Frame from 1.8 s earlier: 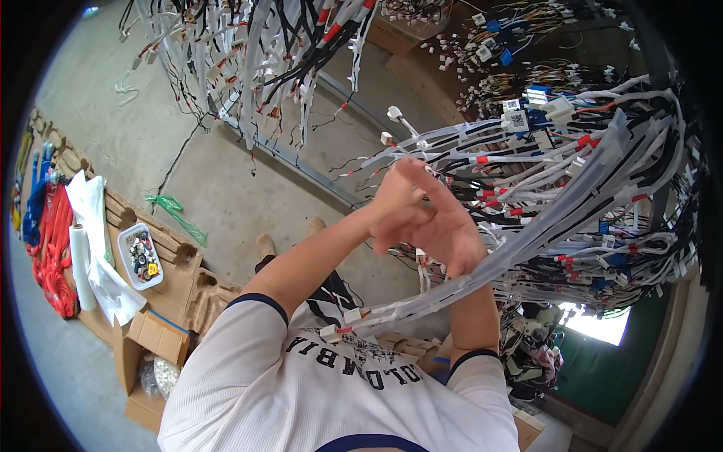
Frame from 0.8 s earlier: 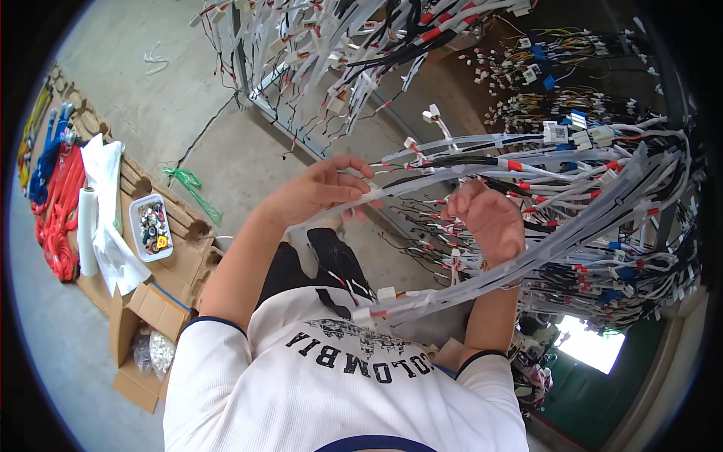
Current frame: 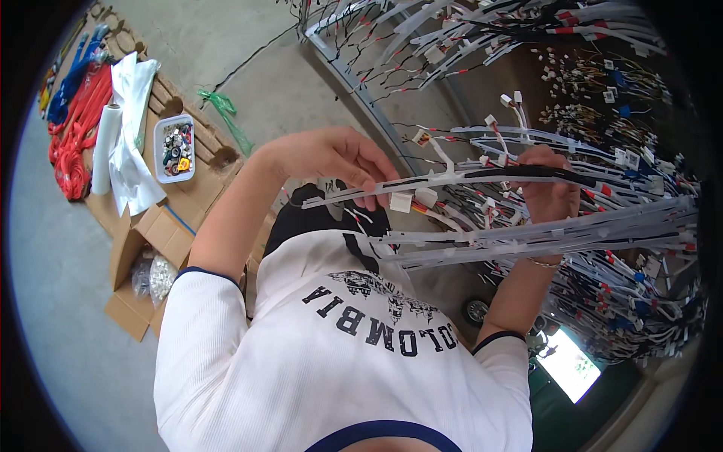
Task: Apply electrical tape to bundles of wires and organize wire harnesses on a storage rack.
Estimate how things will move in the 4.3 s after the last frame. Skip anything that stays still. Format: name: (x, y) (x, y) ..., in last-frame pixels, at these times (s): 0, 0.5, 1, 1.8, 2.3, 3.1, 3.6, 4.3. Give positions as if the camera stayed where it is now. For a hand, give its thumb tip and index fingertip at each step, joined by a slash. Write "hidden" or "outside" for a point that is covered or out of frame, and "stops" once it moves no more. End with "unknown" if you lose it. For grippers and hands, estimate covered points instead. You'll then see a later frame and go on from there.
bundle of black and white wire harnesses: (587, 229) (601, 231) (603, 229) (634, 232) (615, 233) (607, 225) (598, 222) (589, 222)
left hand: (374, 190)/(398, 186) (422, 127)/(436, 105) (440, 198)/(469, 159) (480, 157)/(488, 151) (417, 157)/(426, 152) (410, 125)/(423, 108) (432, 162)/(457, 119) (418, 193)/(432, 181)
right hand: (564, 188)/(535, 154) (572, 199)/(534, 183) (567, 212)/(539, 180) (518, 221)/(497, 186) (520, 208)/(516, 181) (548, 180)/(518, 165) (554, 187)/(518, 167) (559, 189)/(525, 175)

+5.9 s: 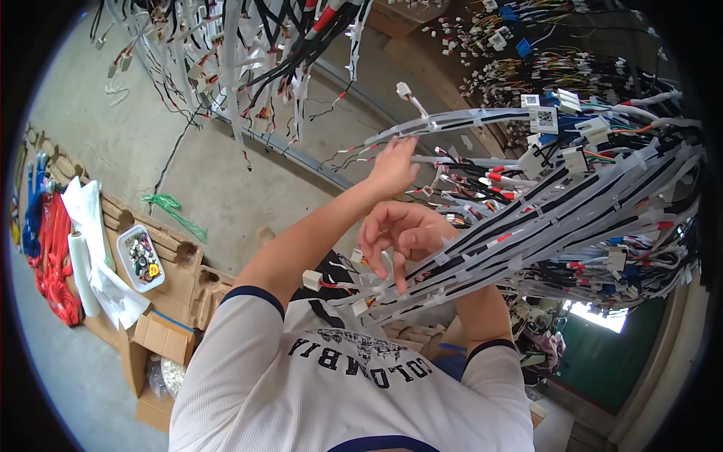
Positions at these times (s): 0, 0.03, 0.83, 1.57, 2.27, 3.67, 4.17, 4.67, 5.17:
bundle of black and white wire harnesses: (571, 209) (569, 210) (573, 204) (534, 213) (506, 233) (562, 230) (545, 217) (519, 221) (515, 231)
left hand: (416, 165)/(417, 137) (418, 167)/(417, 135) (365, 129)/(363, 122) (304, 243)/(317, 227) (269, 212)/(285, 182) (395, 175)/(389, 156) (332, 199)/(336, 185) (276, 248)/(297, 225) (304, 235)/(310, 198)
right hand: (403, 237)/(375, 237) (403, 237)/(374, 238) (410, 229)/(378, 227) (457, 191)/(413, 153) (466, 185)/(429, 171) (423, 218)/(396, 230) (441, 221)/(395, 186) (456, 196)/(418, 176) (457, 197)/(429, 201)

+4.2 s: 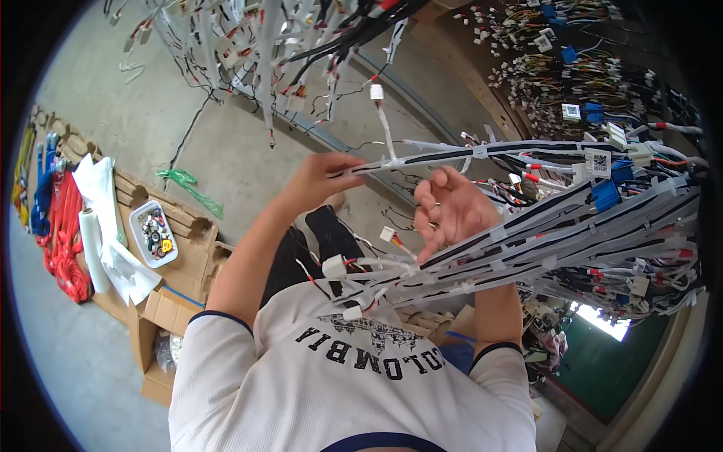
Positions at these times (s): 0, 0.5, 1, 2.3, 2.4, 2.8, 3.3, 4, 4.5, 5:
bundle of black and white wire harnesses: (576, 220) (559, 226) (561, 239) (579, 209) (589, 177) (598, 129) (594, 186) (572, 66) outside outside
left hand: (360, 182)/(364, 167) (303, 234)/(325, 209) (342, 225)/(352, 187) (310, 221)/(320, 205) (307, 214)/(314, 197) (307, 166)/(327, 147) (454, 206)/(476, 163) (484, 160)/(488, 76) (417, 138)/(433, 98) (430, 148)/(446, 112)
right hand: (483, 217)/(433, 175) (500, 193)/(464, 170) (501, 194)/(474, 197) (495, 184)/(456, 165) (482, 176)/(437, 160) (472, 167)/(414, 168) (483, 176)/(441, 177) (435, 113)/(425, 88) (415, 297)/(412, 278) (659, 196)/(670, 178)

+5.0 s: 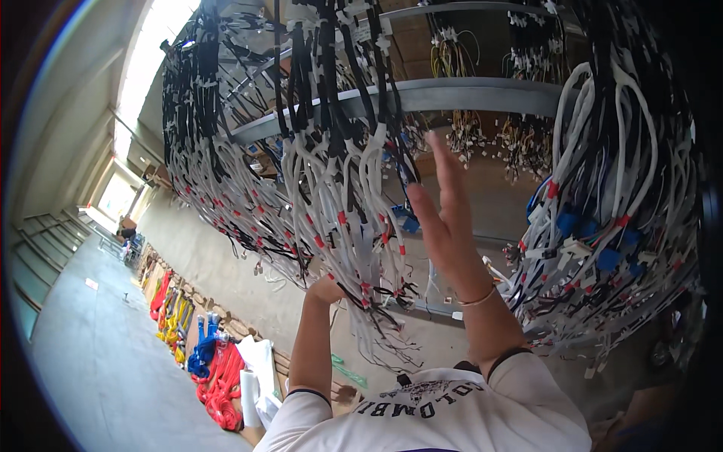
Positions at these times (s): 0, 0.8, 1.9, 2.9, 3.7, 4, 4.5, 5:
bundle of black and white wire harnesses: (339, 169) (292, 125) (359, 121) (424, 97) (489, 16) (485, 40) (398, 105) (352, 127)
left hand: (365, 290)/(374, 267) (398, 283)/(402, 266) (415, 276)/(416, 246) (427, 270)/(420, 236) (436, 272)/(431, 234) (430, 265)/(424, 227) (425, 272)/(421, 236) (394, 272)/(393, 249)
right hand: (408, 191)/(438, 141) (329, 221)/(371, 143) (330, 225)/(339, 182) outside outside outside outside (384, 295)/(371, 266)

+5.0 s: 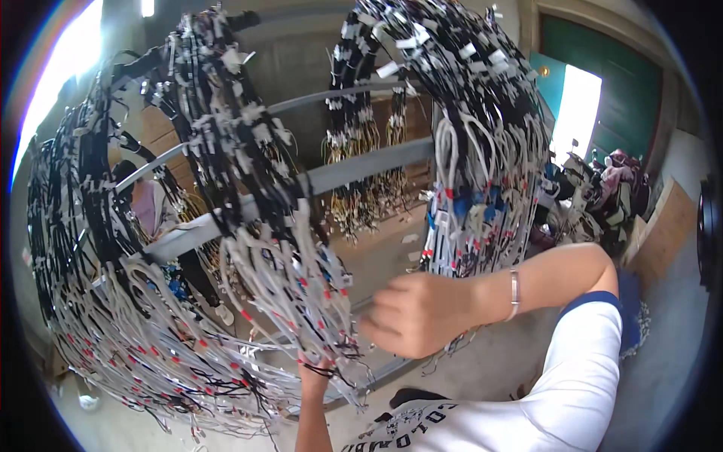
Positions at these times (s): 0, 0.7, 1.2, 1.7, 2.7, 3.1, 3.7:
bundle of black and white wire harnesses: (265, 220) (254, 256) (455, 195) stops
left hand: (329, 353)/(311, 338) (309, 399)/(289, 402) (403, 351)/(384, 341) (424, 133)/(410, 98) (385, 147)/(373, 141) (387, 150)/(376, 146) (392, 146)/(383, 144)
right hand: (394, 319)/(374, 303) (511, 222)/(510, 179) (507, 277)/(501, 269) (510, 324)/(492, 314) (509, 326)/(493, 316) (506, 330)/(490, 321) (474, 361)/(469, 360)

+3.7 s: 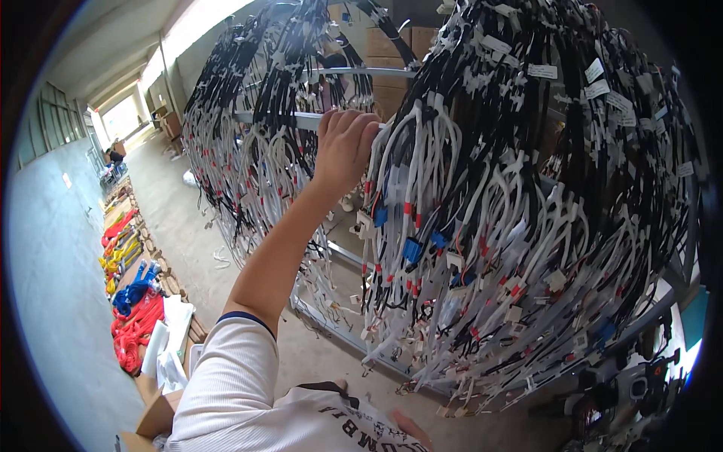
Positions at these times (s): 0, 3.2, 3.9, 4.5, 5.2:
bundle of black and white wire harnesses: (277, 147) (280, 116) (251, 108) (251, 118) (251, 118)
bundle of wire harnesses with blue connectors: (416, 147) (416, 147) (441, 121) (462, 100) (379, 84)
left hand: (376, 124)/(379, 121) (378, 114)/(363, 131) (371, 132)/(368, 134) (376, 128)/(366, 140) (383, 122)/(373, 135)
right hand: (393, 415)/(395, 410) outside (287, 12)/outside (491, 0)/outside outside

